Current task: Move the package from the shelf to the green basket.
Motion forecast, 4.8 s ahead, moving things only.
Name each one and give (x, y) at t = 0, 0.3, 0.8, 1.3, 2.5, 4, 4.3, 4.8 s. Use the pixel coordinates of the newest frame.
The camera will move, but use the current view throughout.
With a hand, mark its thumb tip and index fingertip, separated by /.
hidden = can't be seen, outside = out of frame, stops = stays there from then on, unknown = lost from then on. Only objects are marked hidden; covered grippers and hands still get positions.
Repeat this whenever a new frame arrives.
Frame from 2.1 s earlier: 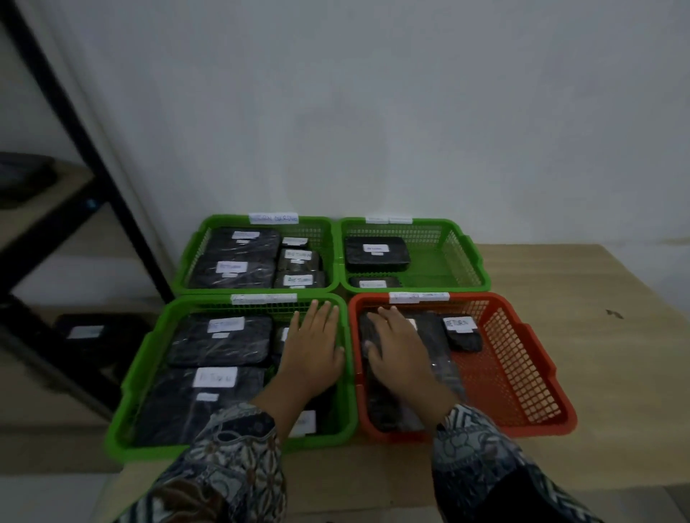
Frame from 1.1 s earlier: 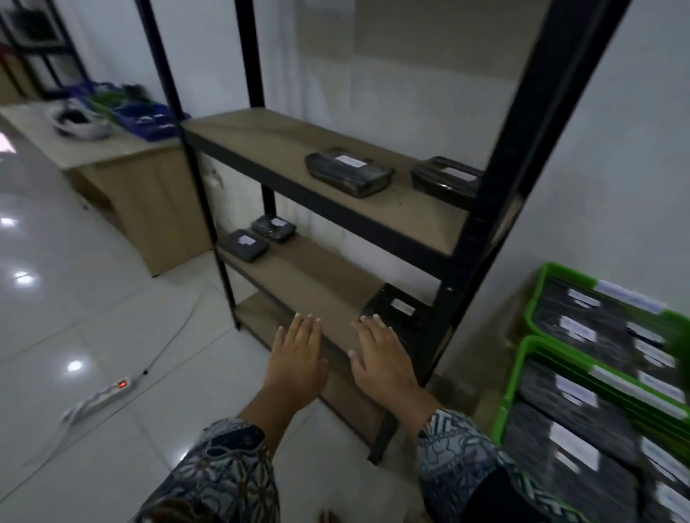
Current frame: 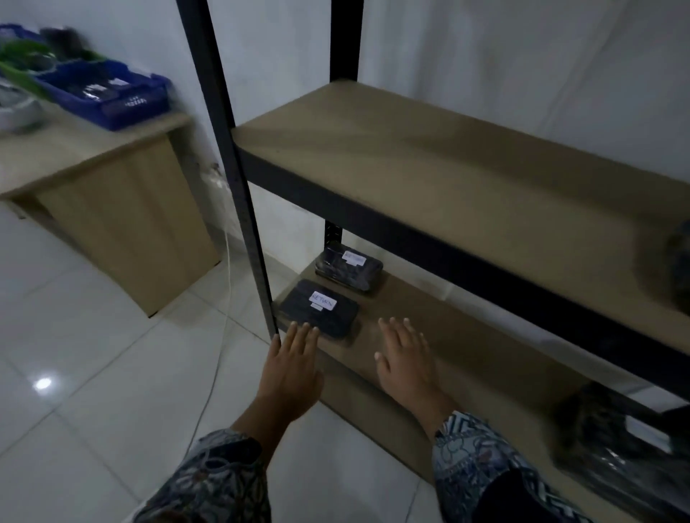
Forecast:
flat black package with RETURN label: (319, 308) (319, 308) (323, 306) (361, 314) (461, 413) hidden hidden outside
left hand: (323, 358)/(316, 317) (307, 344)/(302, 309) (302, 346)/(298, 317) (321, 332)/(317, 314) (354, 405)/(364, 365) outside outside outside
right hand: (379, 349)/(383, 314) (348, 337)/(356, 311) (331, 320)/(363, 300) (364, 333)/(404, 309) (485, 468)/(560, 422) unknown

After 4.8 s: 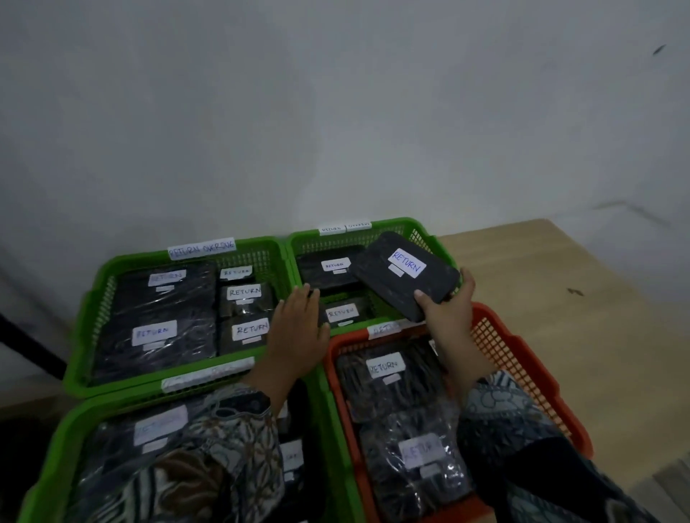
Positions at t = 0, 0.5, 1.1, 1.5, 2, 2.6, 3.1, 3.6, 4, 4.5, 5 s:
flat black package with RETURN label: (405, 274) (413, 259) (402, 263) (402, 264) stops
left hand: (327, 319)/(315, 284) (323, 307)/(304, 278) (320, 313)/(303, 284) (325, 305)/(305, 280) (297, 335)/(279, 302) outside outside outside outside outside outside
right hand: (416, 293)/(461, 268) (416, 274)/(447, 269) (396, 278)/(431, 277) (399, 282)/(434, 270) (353, 323)/(371, 295) outside/(103, 494) outside outside outside outside outside

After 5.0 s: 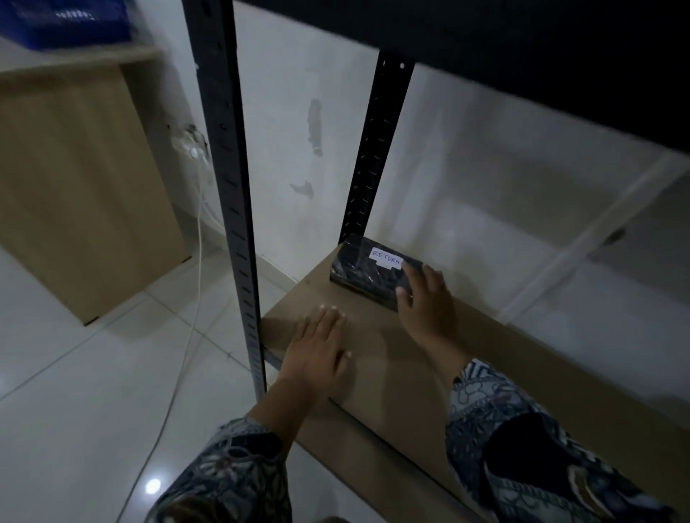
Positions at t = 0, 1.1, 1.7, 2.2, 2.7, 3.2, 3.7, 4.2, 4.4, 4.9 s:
shiny wrapped black package with RETURN label: (376, 271) (385, 282) (578, 425) hidden hidden hidden hidden hidden hidden hidden
left hand: (350, 347)/(340, 317) (348, 359)/(344, 315) (391, 487)/(376, 408) unknown
right hand: (398, 285)/(406, 262) (387, 306)/(434, 277) (615, 502)/outside unknown

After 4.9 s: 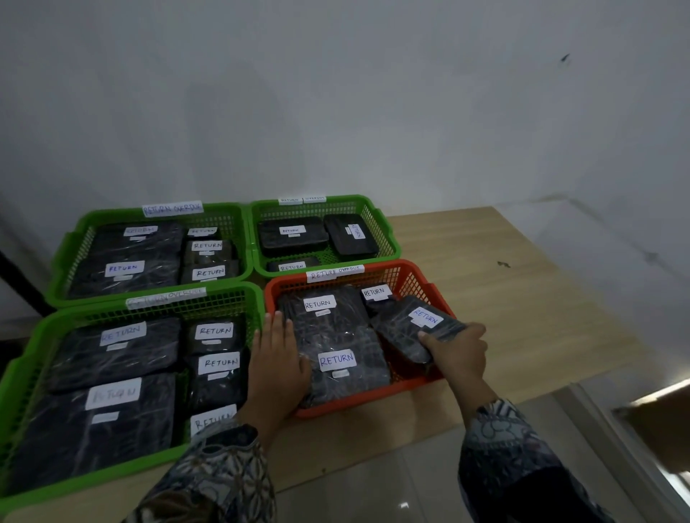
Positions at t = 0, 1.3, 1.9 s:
shiny wrapped black package with RETURN label: (418, 329) (405, 337) (405, 338)
right hand: (420, 334)/(464, 330) (413, 342)/(443, 348) (399, 372)/(437, 347)

